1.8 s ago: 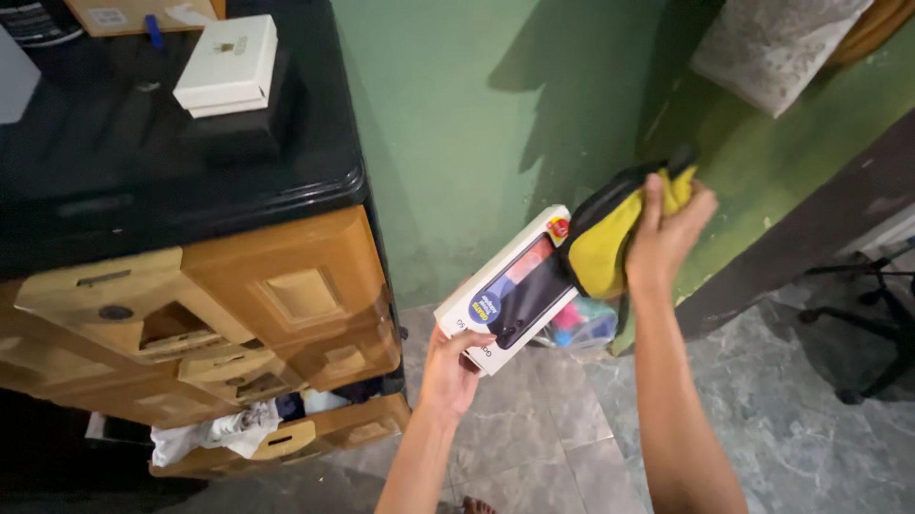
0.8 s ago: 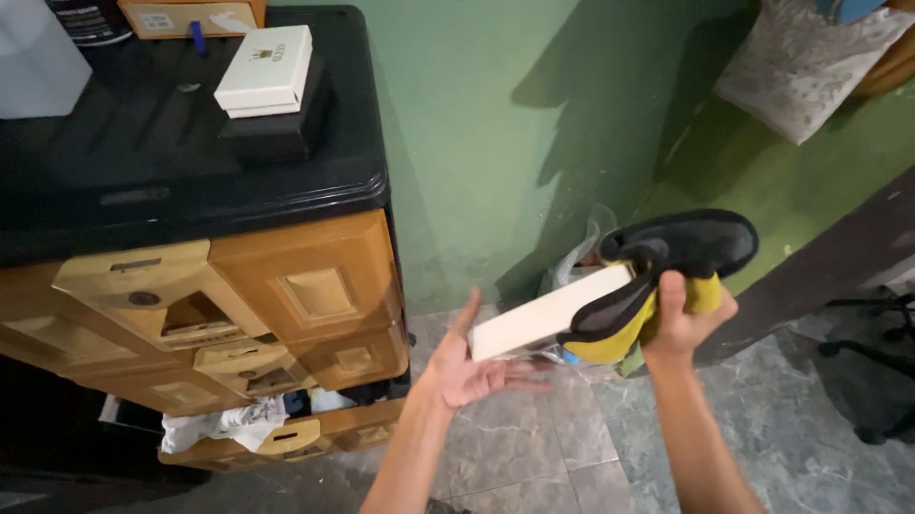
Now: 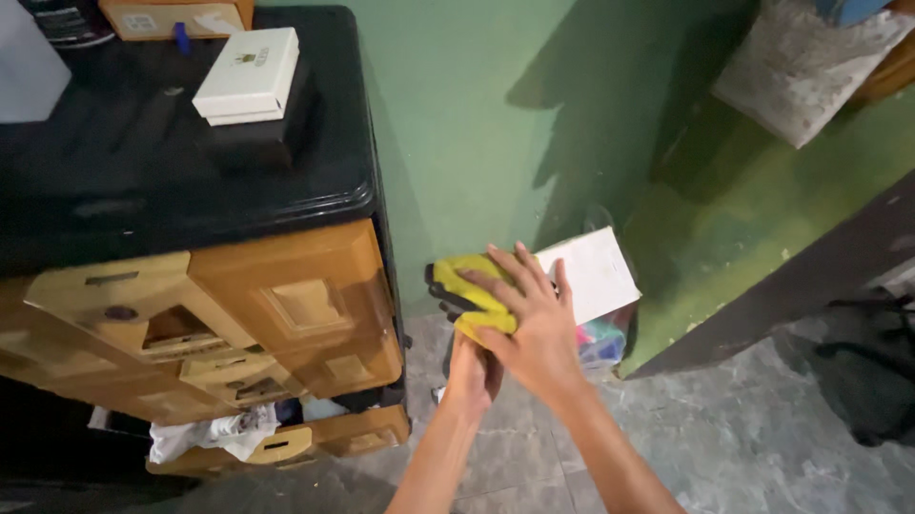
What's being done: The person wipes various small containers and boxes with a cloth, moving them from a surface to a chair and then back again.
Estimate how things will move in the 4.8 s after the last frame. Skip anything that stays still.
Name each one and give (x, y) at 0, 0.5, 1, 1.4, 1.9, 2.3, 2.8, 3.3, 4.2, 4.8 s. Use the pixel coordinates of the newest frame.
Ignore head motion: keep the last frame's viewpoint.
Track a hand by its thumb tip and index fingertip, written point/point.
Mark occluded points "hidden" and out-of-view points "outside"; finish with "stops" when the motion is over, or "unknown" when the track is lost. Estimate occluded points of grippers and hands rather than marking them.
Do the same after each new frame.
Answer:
yellow and black cloth: (475, 293) (458, 308) (538, 291) (627, 239) (615, 254) (475, 304) (629, 259) (599, 284) (600, 165) (499, 23)
white Galaxy phone box: (572, 283) (532, 269) (477, 281) (489, 281) (507, 288) (564, 275) (527, 305) (524, 328) (442, 248) outside
left hand: (485, 308)/(493, 286) (475, 314)/(458, 274) (480, 327)/(445, 264) (467, 333)/(435, 259) (471, 346)/(462, 277) (491, 323)/(473, 273) (462, 339)/(455, 273) (460, 309)/(477, 306) (372, 235)/(334, 161) (246, 16)/outside
right hand: (481, 329)/(475, 276) (495, 329)/(491, 281) (537, 319)/(555, 281) (614, 249)/(629, 224) (622, 256)/(630, 229) (486, 327)/(486, 282) (625, 278)/(618, 260) (624, 320)/(601, 272) (615, 105)/(596, 102) outside

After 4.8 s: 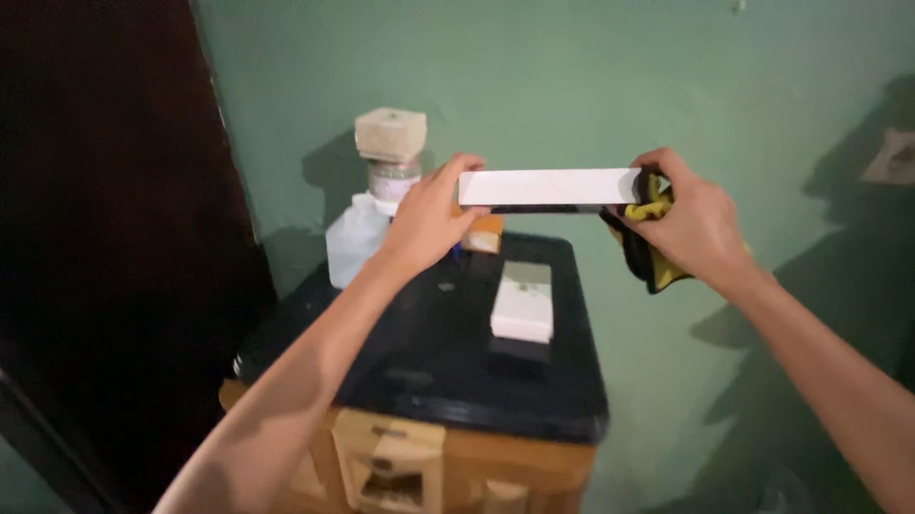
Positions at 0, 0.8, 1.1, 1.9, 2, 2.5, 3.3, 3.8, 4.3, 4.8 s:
yellow and black cloth: (646, 236) (610, 240) (594, 239) (612, 269) (654, 275) (733, 340) outside outside (823, 490) (879, 499)
white Galaxy phone box: (550, 188) (525, 197) (504, 189) (491, 185) (586, 205) stops
white box with gold crown logo: (523, 301) (523, 301) (523, 301) (523, 301) (523, 301) (615, 291) (795, 481) (823, 476) outside outside
left hand: (489, 213)/(478, 165) (496, 236)/(503, 197) (496, 254)/(515, 217) (488, 255)/(496, 208) (519, 257)/(503, 228) (610, 244)/(587, 276) (746, 442)/(812, 468) (720, 497)/outside (700, 494)/outside (711, 495)/outside
right hand: (612, 211)/(643, 166) (580, 200)/(595, 207) (563, 197)/(571, 204) (557, 238)/(568, 225) (573, 238)/(600, 236) (631, 265)/(685, 307) outside/(838, 482) outside/(724, 498) (817, 513)/(815, 483) outside

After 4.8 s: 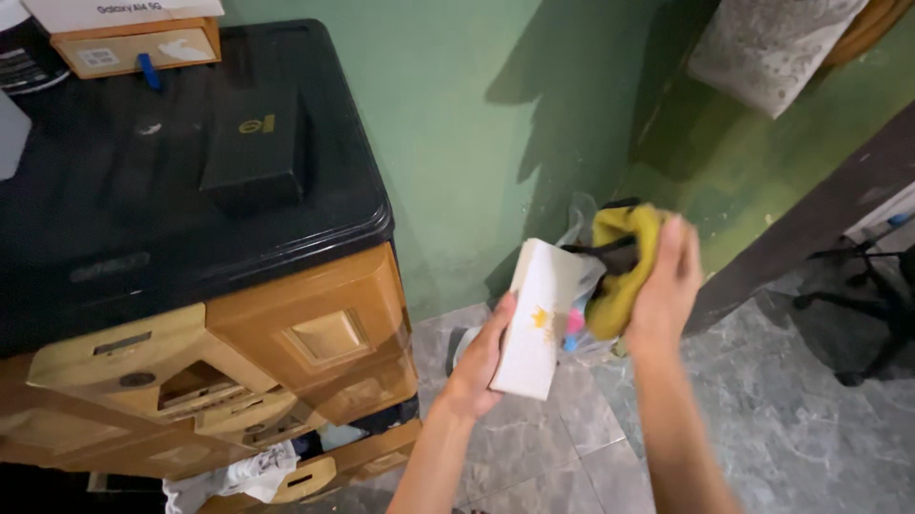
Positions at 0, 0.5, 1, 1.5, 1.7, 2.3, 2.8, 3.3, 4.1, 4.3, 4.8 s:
yellow and black cloth: (620, 266) (623, 270) (588, 256) (533, 302) (590, 257) (561, 299) (452, 252) (445, 219) (513, 179) (512, 173) (573, 190)
white box with gold crown logo: (540, 320) (546, 337) (545, 355) (498, 373) (514, 323) (504, 349) outside (185, 208) (186, 146) stops
black box with gold logo: (257, 143) (257, 143) (257, 143) (257, 143) (257, 143) (257, 143) (257, 143) (257, 143) (375, 145) (392, 131) (495, 106)
left hand: (510, 308)/(544, 309) (545, 348)/(543, 315) (532, 323)/(549, 318) (510, 330)/(528, 320) (513, 334)/(533, 344) (499, 322)/(538, 298) (235, 252)/(220, 187) (276, 181)/(252, 157) (366, 94)/(361, 130) (377, 85)/(388, 123) (465, 65)/(503, 95)
right hand: (674, 221)/(648, 214) (639, 210)/(628, 213) (569, 247)/(581, 236) (502, 328)/(519, 279) (589, 205)/(583, 211) (562, 238)/(563, 239) (385, 220)/(433, 177) (361, 229)/(432, 155) (455, 102)/(447, 151) (458, 97)/(449, 141) (531, 90)/(521, 141)

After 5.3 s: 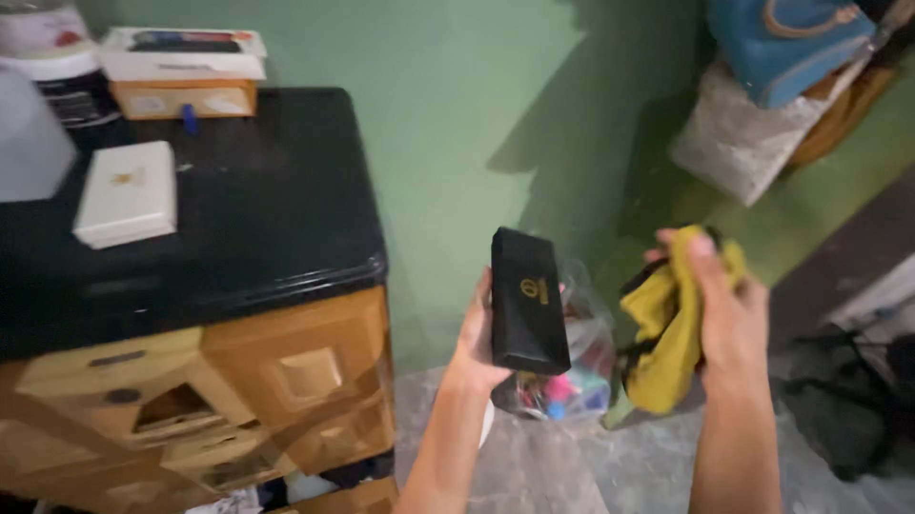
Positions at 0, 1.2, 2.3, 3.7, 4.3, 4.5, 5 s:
yellow and black cloth: (672, 314) (622, 268) (586, 331) (615, 325) (490, 338) (514, 326) (599, 287)
black box with gold logo: (528, 300) (568, 362) (543, 361) (543, 299) (546, 259) (542, 275) (536, 266)
left hand: (487, 270)/(546, 275) (544, 327)/(566, 356) (555, 361)/(555, 320) (452, 293)/(515, 298) (497, 330)/(501, 304) (509, 348)/(500, 315) (522, 336)/(516, 302)
right hand: (681, 251)/(656, 254) (614, 225)/(613, 230) (570, 291)/(567, 284) (597, 282)/(605, 264) (472, 310)/(510, 258) (511, 280)/(531, 245) (681, 269)/(683, 240)

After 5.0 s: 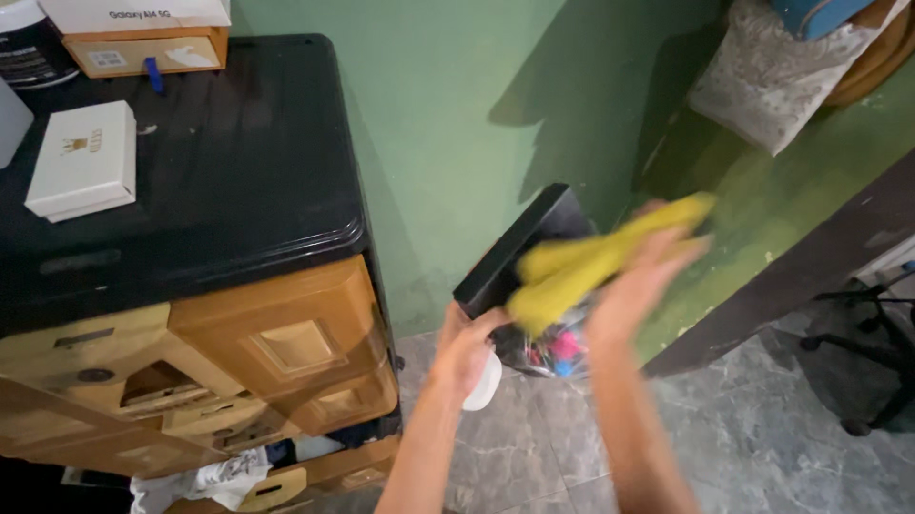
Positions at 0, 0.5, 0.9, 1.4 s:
yellow and black cloth: (593, 264) (656, 233) (580, 292) (522, 281)
black box with gold logo: (522, 254) (515, 296) (488, 336) (475, 312)
left hand: (511, 318)/(505, 281) (485, 355)/(490, 285) (447, 380)/(472, 313) (492, 344)/(487, 288)
right hand: (683, 246)/(685, 211) (645, 192)/(619, 189) (593, 236)/(572, 241) (508, 258)/(571, 223)

